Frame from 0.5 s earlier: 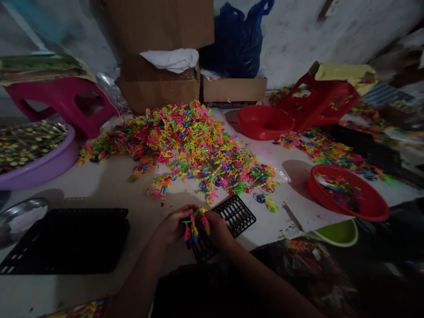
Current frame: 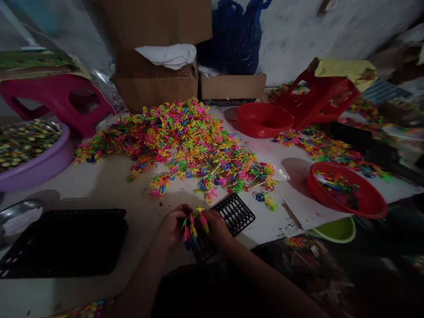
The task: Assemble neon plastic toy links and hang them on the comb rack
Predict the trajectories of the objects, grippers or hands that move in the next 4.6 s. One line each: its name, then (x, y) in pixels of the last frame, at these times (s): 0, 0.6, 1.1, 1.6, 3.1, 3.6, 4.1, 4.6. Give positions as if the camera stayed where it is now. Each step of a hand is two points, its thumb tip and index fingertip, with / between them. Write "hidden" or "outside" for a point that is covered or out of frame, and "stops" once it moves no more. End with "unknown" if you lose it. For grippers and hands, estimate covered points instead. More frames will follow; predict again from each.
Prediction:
left hand: (189, 215)/(191, 211) (192, 209)/(193, 212) (179, 218)/(183, 217) (196, 232)/(194, 226) (198, 229)/(200, 221) (198, 232)/(199, 227) (202, 232)/(207, 225) (194, 238)/(197, 228)
right hand: (200, 221)/(198, 223) (196, 223)/(196, 226) (196, 223)/(194, 224) (196, 224)/(197, 227) (204, 217)/(197, 206) (200, 217)/(194, 216) (200, 217)/(197, 218) (200, 220)/(195, 223)

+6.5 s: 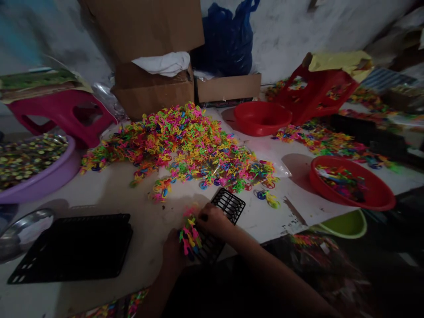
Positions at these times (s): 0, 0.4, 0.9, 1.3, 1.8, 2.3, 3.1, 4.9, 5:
black plastic comb rack: (216, 224) (216, 224) (213, 222) (213, 223) (210, 227) (207, 233) (212, 230) (211, 227) (212, 223)
pink and yellow toy link bunch: (193, 215) (215, 212) (205, 226) (199, 232) (193, 234) (190, 238) hidden hidden hidden
green, blue and yellow toy link bunch: hidden hidden hidden (205, 181) (205, 181) (199, 193) (214, 217) (195, 221) (194, 218)
left hand: (189, 243)/(190, 242) (179, 222)/(187, 220) (185, 213)/(191, 220) (176, 209)/(186, 216) (187, 218)/(194, 215) (188, 216)/(192, 218) (186, 252)/(196, 240) (195, 226)/(196, 219) (196, 226)/(196, 219)
right hand: (200, 218)/(200, 218) (208, 221)/(208, 220) (198, 230)/(199, 230) (197, 230)/(195, 230) (216, 174)/(212, 173) (205, 201)/(199, 204) (200, 225)/(201, 224) (199, 192)/(196, 191) (199, 192)/(199, 190)

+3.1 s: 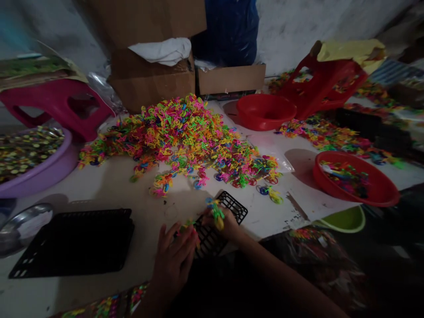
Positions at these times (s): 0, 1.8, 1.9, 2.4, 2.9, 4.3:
green, blue and yellow toy link bunch: (217, 214) (198, 218) (197, 215) (195, 217) hidden hidden
pink and blue toy link bunch: (199, 182) (192, 181) (193, 180) (204, 202) (200, 213) (207, 219)
left hand: (188, 248)/(199, 236) (197, 222)/(198, 215) (198, 223)/(198, 215) (197, 225)/(196, 217) (197, 224)/(195, 218) (199, 222)/(199, 207)
right hand: (202, 221)/(203, 220) (200, 188)/(198, 187) (200, 187)/(201, 185) (200, 211)/(200, 210) (198, 214)/(198, 213) (229, 177)/(225, 174)

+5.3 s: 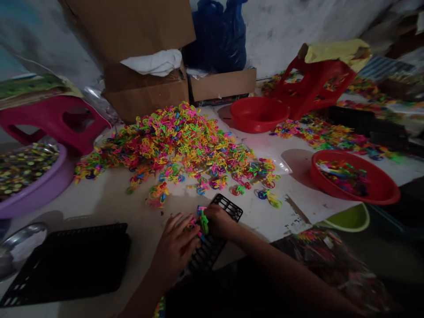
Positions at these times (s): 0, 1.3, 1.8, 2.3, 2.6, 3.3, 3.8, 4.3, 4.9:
pink, blue and orange toy link bunch: hidden (217, 187) (213, 201) (217, 192) (207, 210) (204, 216) hidden hidden hidden
yellow and magenta toy link bunch: hidden hidden hidden hidden hidden hidden hidden (207, 190) (220, 187)
left hand: (194, 239)/(201, 229) (191, 208)/(190, 200) (200, 234)/(206, 221) (201, 229)/(206, 218) (199, 228)/(208, 218) (203, 231)/(206, 215) (204, 226)/(211, 213) (191, 198)/(192, 190) (205, 215)/(203, 202)
right hand: (203, 223)/(200, 226) (200, 201)/(202, 203) (206, 210)/(208, 211) (207, 209)/(205, 207) (204, 215)/(205, 215) (202, 217)/(202, 217) (208, 210)/(204, 208) (213, 183)/(206, 183) (212, 200)/(208, 202)

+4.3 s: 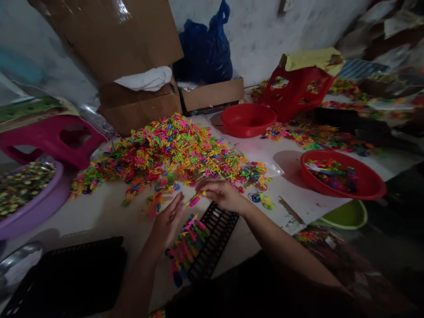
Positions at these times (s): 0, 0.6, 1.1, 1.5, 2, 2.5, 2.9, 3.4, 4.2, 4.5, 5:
yellow and magenta toy link bunch: (197, 198) (211, 194) (207, 217) (206, 225) (203, 222) hidden hidden hidden hidden hidden hidden
purple and pink toy link bunch: hidden hidden (209, 188) (209, 188) (206, 191) (210, 206) (216, 202) (205, 217) (207, 225) (208, 226) hidden
blue, yellow and green toy link bunch: hidden hidden hidden hidden hidden hidden hidden hidden (256, 177) (256, 171) (214, 202)
left hand: (183, 207)/(185, 198) (197, 223)/(195, 210) (195, 236)/(204, 222) (197, 235)/(206, 219) (188, 205)/(187, 190) (201, 203)/(198, 189) (201, 220)/(206, 203) (200, 232)/(208, 214) (202, 230)/(210, 216) (203, 232)/(211, 216) (197, 234)/(208, 222)
right hand: (203, 190)/(197, 191) (203, 207)/(201, 209) (204, 219)/(205, 224) (203, 218)/(201, 217) (213, 189)/(205, 190) (198, 217)/(197, 214) (206, 209)/(209, 211) (205, 220)/(205, 220) (251, 181)/(254, 185) (254, 178)/(255, 183) (206, 214)/(210, 214)

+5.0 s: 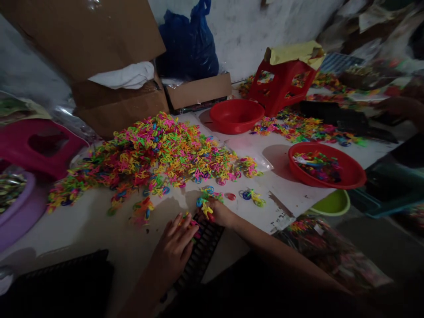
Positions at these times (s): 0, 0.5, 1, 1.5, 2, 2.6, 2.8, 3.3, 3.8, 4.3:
blue, yellow and green toy link bunch: (205, 204) (194, 216) (197, 219) hidden hidden hidden hidden hidden hidden hidden
pink and lime toy link bunch: hidden hidden (223, 168) (214, 163) (198, 196) (201, 205) (200, 208) (200, 217) hidden hidden
green and red toy link bunch: hidden hidden hidden hidden hidden hidden (206, 188) (205, 186) (204, 197) (197, 211)
left hand: (188, 240)/(198, 225) (191, 240)/(199, 220) (193, 238)/(196, 218) (180, 217)/(180, 201) (191, 211)/(193, 204) (192, 233)/(198, 216) (192, 233)/(199, 216) (193, 233)/(200, 215) (196, 236)/(201, 218) (196, 238)/(201, 216)
right hand: (196, 218)/(200, 217) (196, 220)/(197, 219) (224, 168)/(222, 169) (212, 169)/(219, 168) (194, 207)/(195, 204) (196, 213)/(196, 208) (199, 215)/(199, 215) (206, 201)/(207, 200) (202, 205)/(202, 207) (199, 214)/(201, 215)

